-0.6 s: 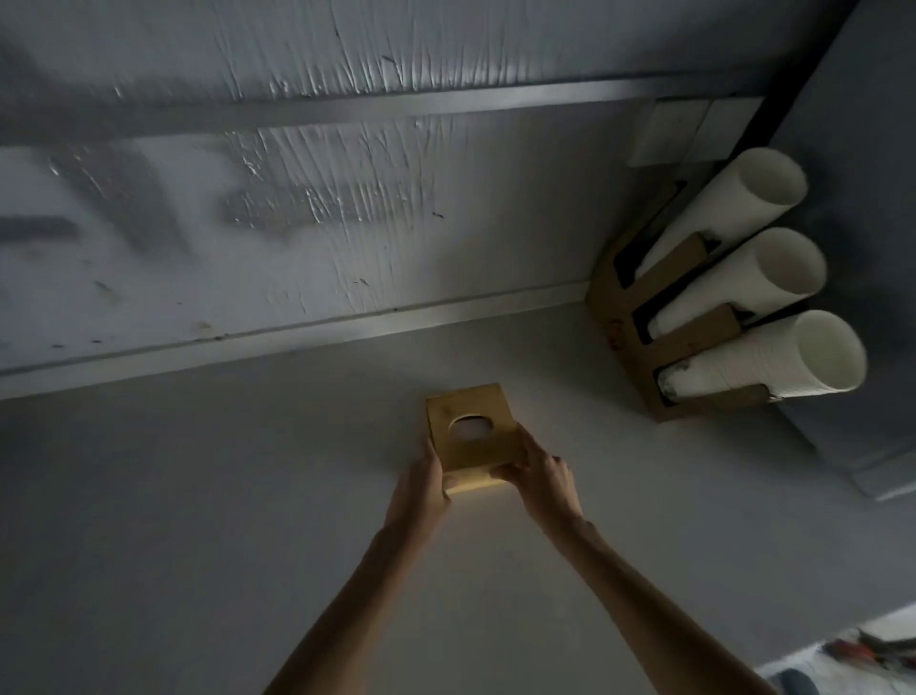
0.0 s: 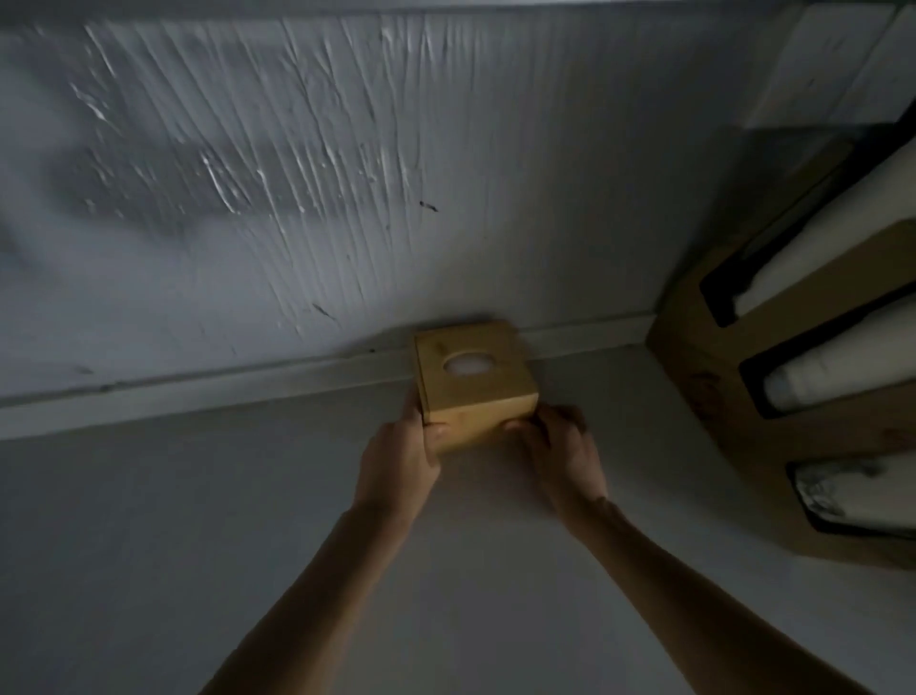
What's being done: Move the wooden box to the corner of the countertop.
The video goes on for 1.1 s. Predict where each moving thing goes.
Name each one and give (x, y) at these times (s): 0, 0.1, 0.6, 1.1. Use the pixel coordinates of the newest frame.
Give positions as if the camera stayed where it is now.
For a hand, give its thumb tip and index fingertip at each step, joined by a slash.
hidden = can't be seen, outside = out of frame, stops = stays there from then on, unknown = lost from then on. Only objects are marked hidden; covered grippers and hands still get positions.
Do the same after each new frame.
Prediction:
left hand: (439, 424)/(425, 391) (439, 426)/(429, 404) (457, 450)/(418, 393) (456, 447)/(400, 399)
right hand: (511, 426)/(516, 419) (512, 425)/(520, 416) (492, 436)/(522, 393) (491, 439)/(540, 384)

